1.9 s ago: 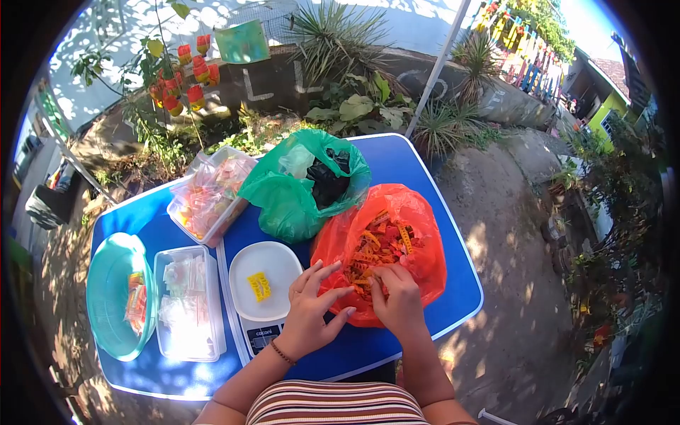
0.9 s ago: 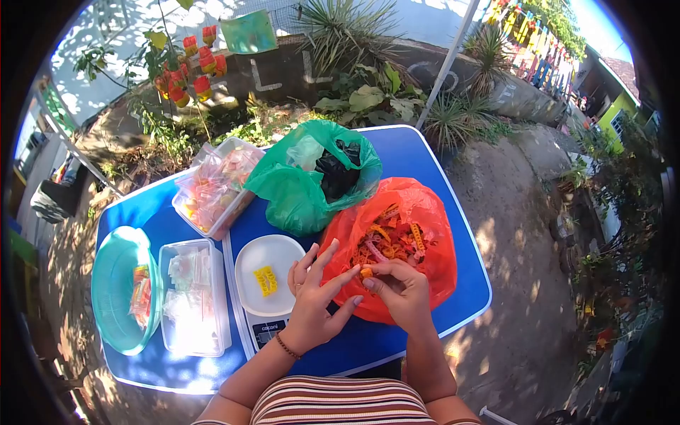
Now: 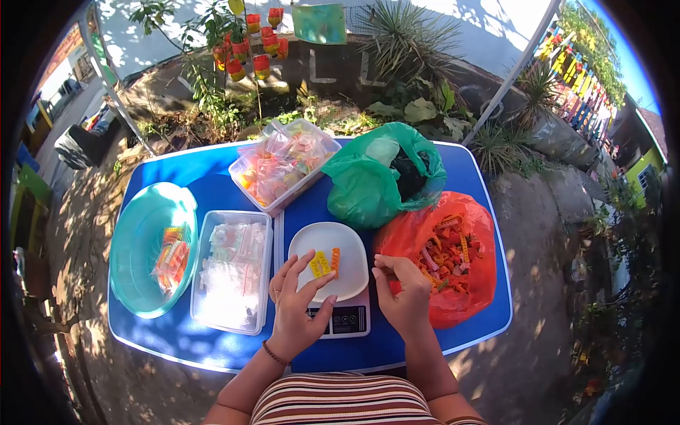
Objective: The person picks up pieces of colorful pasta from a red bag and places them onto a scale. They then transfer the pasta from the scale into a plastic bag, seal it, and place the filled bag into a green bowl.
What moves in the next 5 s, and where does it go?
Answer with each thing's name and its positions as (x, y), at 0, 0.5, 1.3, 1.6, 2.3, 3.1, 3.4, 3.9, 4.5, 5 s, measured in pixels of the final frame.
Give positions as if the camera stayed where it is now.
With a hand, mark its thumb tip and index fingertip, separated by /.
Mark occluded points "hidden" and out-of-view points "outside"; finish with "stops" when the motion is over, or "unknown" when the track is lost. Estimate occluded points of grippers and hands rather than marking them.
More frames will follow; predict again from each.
white pasta piece: hidden hidden (434, 274) (391, 279) (325, 264) stops
left hand: (331, 301)/(333, 278) (412, 284)/(410, 260) (405, 286)/(409, 259) (332, 284)/(331, 261) (283, 314)/(278, 295) (301, 322)/(302, 306) (301, 323)/(301, 306) (305, 324)/(307, 312) (231, 307)/(228, 291) (236, 303)/(224, 276)
right hand: (378, 270)/(379, 258) (438, 284)/(439, 272) (441, 273)/(441, 266) (396, 279)/(398, 268) (349, 268)/(351, 257) (355, 310)/(355, 300) (354, 310)/(354, 302) (316, 333)/(314, 323) (250, 295)/(243, 286) (252, 283)/(250, 280)

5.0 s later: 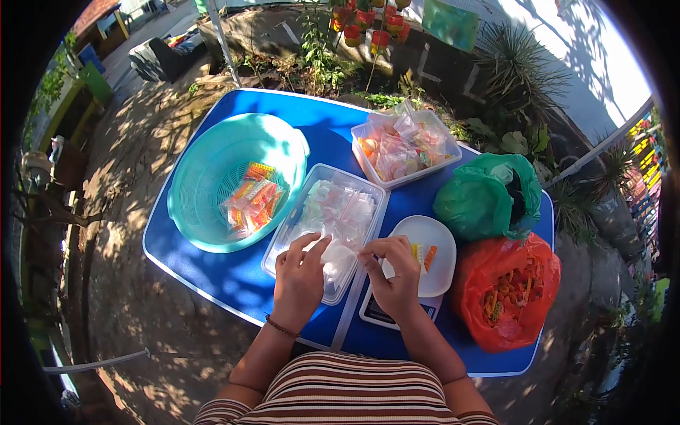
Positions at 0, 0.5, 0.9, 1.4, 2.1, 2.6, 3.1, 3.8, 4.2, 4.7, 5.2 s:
wide yellow pasta piece: (414, 252) (414, 252) (414, 252) (414, 252) (414, 252) (414, 252) (414, 252) (414, 252) (414, 252) (417, 265) (423, 299)
orange pasta piece: (430, 257) (430, 257) (430, 257) (430, 257) (430, 257) (428, 252) (422, 296) (413, 305) (398, 312) (381, 320) hidden
white pasta piece: (422, 256) (422, 256) (422, 256) (423, 274) (411, 319) (389, 320) (379, 328) hidden hidden (391, 320) (394, 331)
small clear zip bag: (342, 253) (392, 303) (403, 319) (391, 314) (402, 324) (391, 316) (392, 317) (402, 319) (401, 313) (395, 314) (401, 324)
left hand: (325, 268)/(326, 237) (390, 302)/(395, 289) (406, 310)/(412, 306) (402, 315)/(394, 307) (409, 312)/(416, 307) (399, 299)/(401, 294) (408, 315)/(404, 300) (410, 316)/(412, 302) (403, 299)/(406, 295) (403, 300)/(404, 295) (414, 320)/(412, 305)
right hand: (362, 256)/(364, 252) (400, 299)/(409, 285) (424, 310)/(425, 298) (440, 286)/(443, 277) (428, 316)/(429, 311) (425, 279)/(427, 267) (443, 298)/(440, 296) (419, 312)/(422, 304) (426, 301)/(423, 290) (423, 279)/(424, 271) (445, 294)/(444, 286)

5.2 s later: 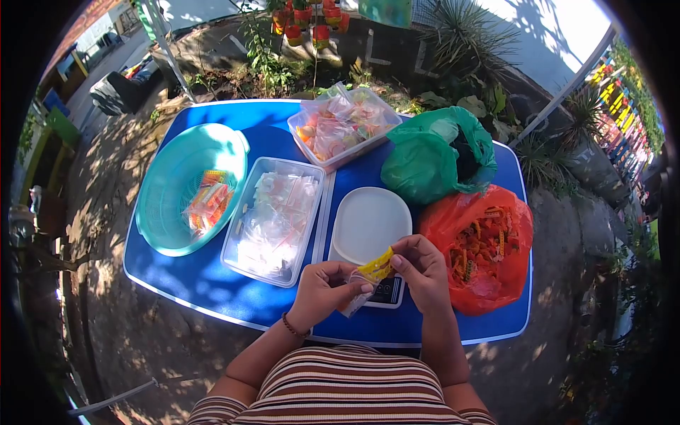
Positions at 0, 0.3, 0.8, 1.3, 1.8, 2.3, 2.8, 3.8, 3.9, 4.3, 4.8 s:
wide yellow pasta piece: (376, 267) (374, 268) (377, 268) (369, 273) (374, 281) (372, 284) (369, 286) hidden hidden hidden hidden
white pasta piece: (354, 304) (360, 302) (364, 305) (368, 308) (363, 307) (362, 312) hidden hidden hidden hidden hidden
small clear zip bag: (356, 294) (362, 295) (361, 292) (364, 300) (360, 297) (361, 297) (370, 286) (374, 281) (372, 285) (385, 291) (301, 270)
left hand: (368, 288)/(365, 274) (367, 279)/(369, 274) (369, 297)/(369, 255) (369, 289)/(374, 286) (365, 281)/(375, 275) (363, 277)/(381, 276) (360, 278)/(362, 272) (367, 279)/(361, 274) (375, 287)/(366, 280) (379, 292)/(381, 283) (295, 275)/(295, 263)
right hand: (394, 256)/(393, 248) (386, 261)/(387, 252) (393, 258)/(394, 254) (380, 270)/(382, 262) (375, 294)/(379, 279) (367, 302)/(367, 288) (391, 281)/(395, 280) (385, 283)/(392, 281) (386, 284)/(392, 283) (395, 288)/(396, 281) (319, 274)/(308, 259)

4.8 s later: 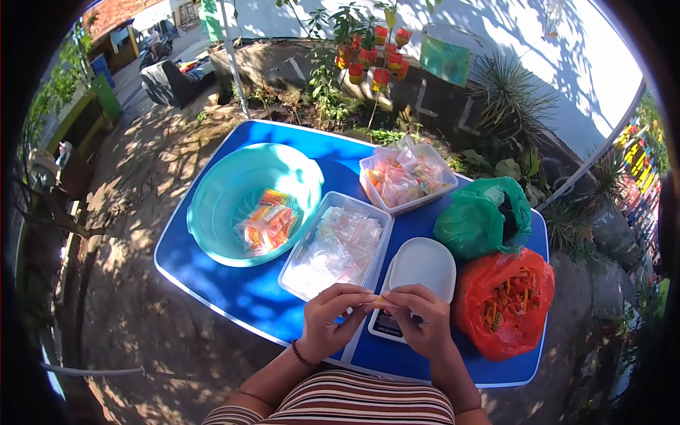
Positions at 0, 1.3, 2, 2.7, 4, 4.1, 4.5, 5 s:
small clear zip bag: (379, 303) (296, 221) hidden hidden hidden hidden hidden hidden
left hand: (369, 307)/(374, 296) (422, 309)/(434, 282) (492, 333)/(502, 317) (482, 327)/(492, 311) (404, 292)/(408, 268) (408, 293)/(413, 270) (461, 334)/(479, 320) (463, 340)/(481, 326)
right hand: (389, 308)/(384, 294) (444, 311)/(454, 291) (505, 338)/(507, 333) (502, 316)/(504, 308) (419, 277)/(423, 275) (418, 278)/(424, 275) (503, 300)/(505, 295) (495, 303)/(499, 297)

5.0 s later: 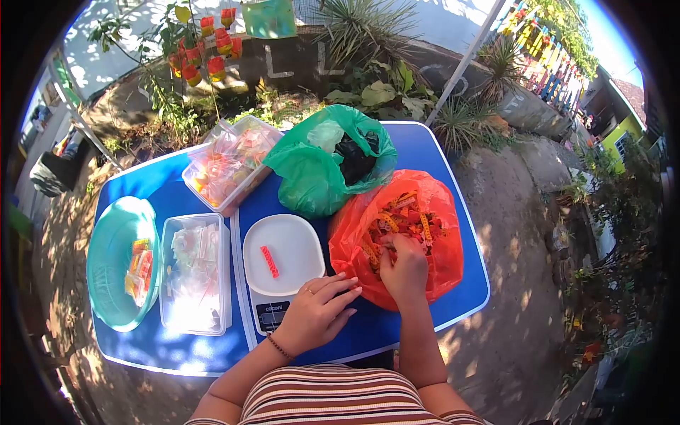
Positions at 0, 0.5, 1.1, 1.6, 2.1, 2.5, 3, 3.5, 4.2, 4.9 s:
orange and yellow pasta pair: hidden hidden (303, 258) (279, 257) stops
long yellow pasta piece: hidden hidden hidden hidden hidden hidden (401, 218) (284, 259) (290, 253) (290, 253)
left hand: (350, 312)/(360, 291) (345, 315)/(355, 295) (296, 294)/(293, 274) (267, 293)/(262, 276) (359, 303)/(368, 278) (373, 302)/(384, 278) (339, 305)/(344, 284) (262, 301)/(256, 280) (270, 311)/(265, 290) (266, 315)/(263, 296)
right hand: (381, 251)/(382, 242) (365, 245)/(370, 235) (308, 265)/(304, 250) (294, 264)/(288, 257) (392, 263)/(394, 251) (421, 230)/(420, 219) (394, 236)/(391, 224) (289, 264)/(280, 252) (309, 292)/(305, 280) (298, 275)/(293, 265)

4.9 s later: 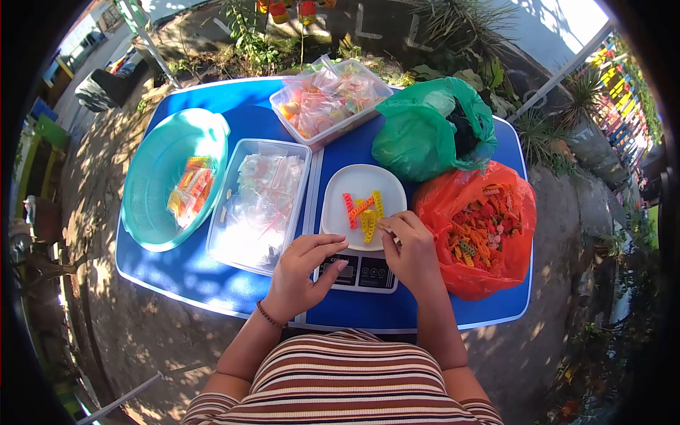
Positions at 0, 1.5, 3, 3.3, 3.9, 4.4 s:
small clear zip bag: hidden hidden (297, 210) (292, 218) (271, 232) hidden
left hand: (342, 266)/(346, 245) (344, 265)/(348, 245) (286, 226)/(287, 218) (273, 222)/(274, 213) (239, 230)/(236, 219) (230, 218)/(233, 203)
right hand: (384, 232)/(382, 221) (473, 221)/(475, 213) (306, 240)/(315, 198) (312, 226)/(312, 209) (280, 252)/(263, 230) (295, 230)/(290, 220)

